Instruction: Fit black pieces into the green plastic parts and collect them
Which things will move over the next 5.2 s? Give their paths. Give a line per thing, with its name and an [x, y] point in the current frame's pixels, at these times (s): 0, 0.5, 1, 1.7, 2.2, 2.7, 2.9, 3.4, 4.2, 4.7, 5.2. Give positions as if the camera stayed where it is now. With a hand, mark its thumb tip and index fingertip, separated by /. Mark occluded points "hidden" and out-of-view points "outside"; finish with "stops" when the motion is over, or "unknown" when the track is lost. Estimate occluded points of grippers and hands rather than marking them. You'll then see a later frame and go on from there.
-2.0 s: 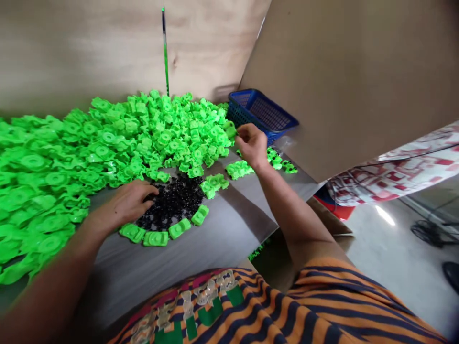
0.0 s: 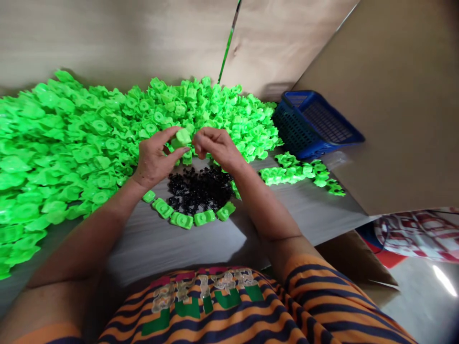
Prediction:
green plastic part: [182, 139] [175, 151] [174, 150] [180, 145] [183, 146] [182, 143] [183, 143] [183, 143] [180, 143] [180, 143] [176, 142]
left hand: [186, 148]/[183, 131] [175, 141]/[174, 127] [174, 142]/[176, 128] [182, 143]/[181, 128] [185, 146]/[185, 131] [182, 147]/[182, 128] [184, 148]/[183, 128] [189, 153]/[184, 129] [185, 151]/[182, 128] [182, 148]/[176, 124] unknown
right hand: [185, 141]/[194, 152] [196, 167]/[192, 170] [194, 168]/[189, 170] [196, 152]/[196, 155] [193, 154]/[191, 158] [192, 153]/[189, 157] [192, 152]/[188, 156] [192, 152]/[188, 155] [190, 152]/[188, 158] [187, 151]/[189, 157] [192, 173]/[191, 171]

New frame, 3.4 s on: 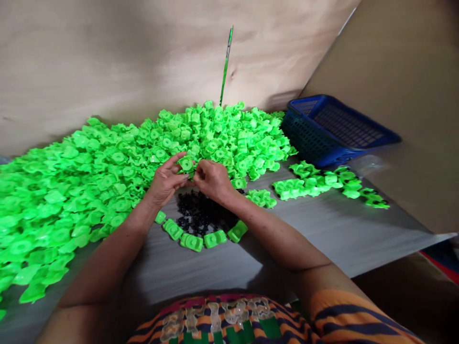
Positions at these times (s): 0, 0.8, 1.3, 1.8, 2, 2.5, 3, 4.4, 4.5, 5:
right hand: [197, 173]/[193, 176] [195, 173]/[193, 179] [193, 173]/[194, 178] [199, 192]/[199, 190] [198, 192]/[198, 190] [202, 193]/[198, 193] [201, 188]/[198, 189] [199, 169]/[198, 168] stops

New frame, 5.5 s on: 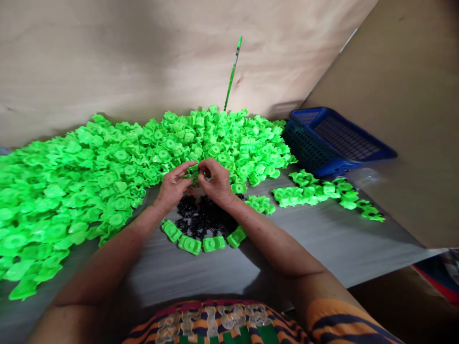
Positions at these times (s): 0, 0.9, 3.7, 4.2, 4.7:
green plastic part: [194, 172] [193, 172] [183, 166] stops
left hand: [198, 179]/[197, 163] [196, 174]/[195, 164] [188, 176]/[183, 156] [185, 177]/[182, 155] [184, 174]/[179, 153]

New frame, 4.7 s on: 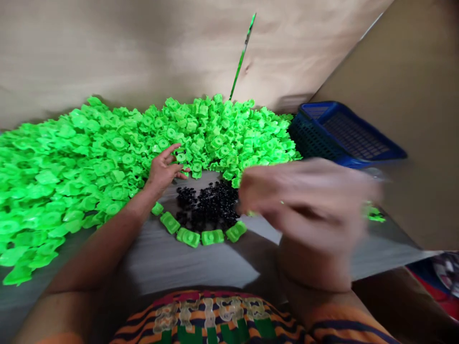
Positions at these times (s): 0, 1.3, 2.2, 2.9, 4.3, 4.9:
green plastic part: [182, 157] [181, 162] [180, 168] [187, 167] [192, 159] [194, 161]
left hand: [185, 166]/[181, 143] [190, 164]/[181, 155] [197, 172]/[190, 173] [198, 170]/[193, 166] [195, 165]/[191, 150] [195, 163]/[194, 153]
right hand: [253, 235]/[236, 238] [201, 172]/[194, 176] [204, 172]/[199, 176] [199, 163]/[197, 169] [198, 156]/[201, 161] [198, 157]/[202, 162]

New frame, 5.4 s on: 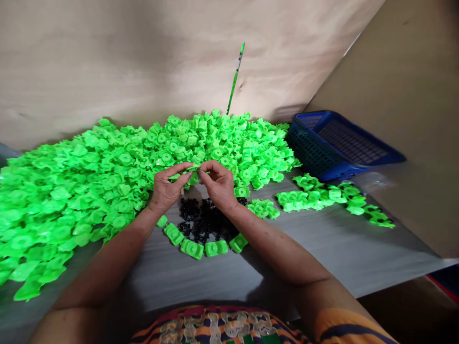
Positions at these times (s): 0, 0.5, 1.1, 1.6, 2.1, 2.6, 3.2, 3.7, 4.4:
left hand: [193, 172]/[194, 166] [191, 168]/[191, 162] [186, 170]/[185, 159] [187, 169]/[186, 159] [189, 171]/[188, 159] [193, 178]/[192, 159] [191, 176]/[189, 158] stops
right hand: [196, 168]/[200, 173] [195, 165]/[201, 171] [197, 196]/[192, 197] [203, 195]/[200, 198] [199, 174]/[203, 178] [200, 175]/[202, 180] [193, 173]/[199, 176] [191, 173]/[199, 175] [190, 170]/[199, 171]

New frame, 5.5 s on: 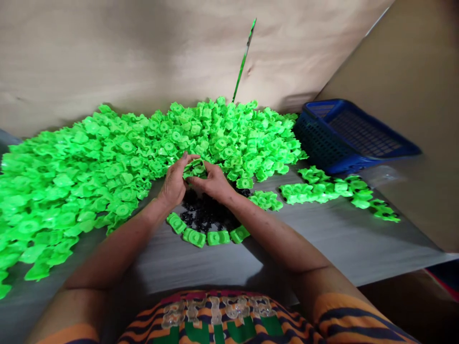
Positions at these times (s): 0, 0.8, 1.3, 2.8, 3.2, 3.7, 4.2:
green plastic part: [194, 169] [328, 211] [315, 223] [329, 223] [332, 220] [337, 216] [337, 216]
left hand: [189, 149]/[198, 158] [237, 228]/[247, 231] [248, 292]/[269, 305] [248, 287]/[260, 300] stops
right hand: [187, 177]/[191, 173] [323, 214]/[315, 201] [303, 232]/[308, 206] [306, 218]/[313, 203] [290, 200]/[290, 186] [276, 192]/[276, 178] [328, 194]/[320, 185]

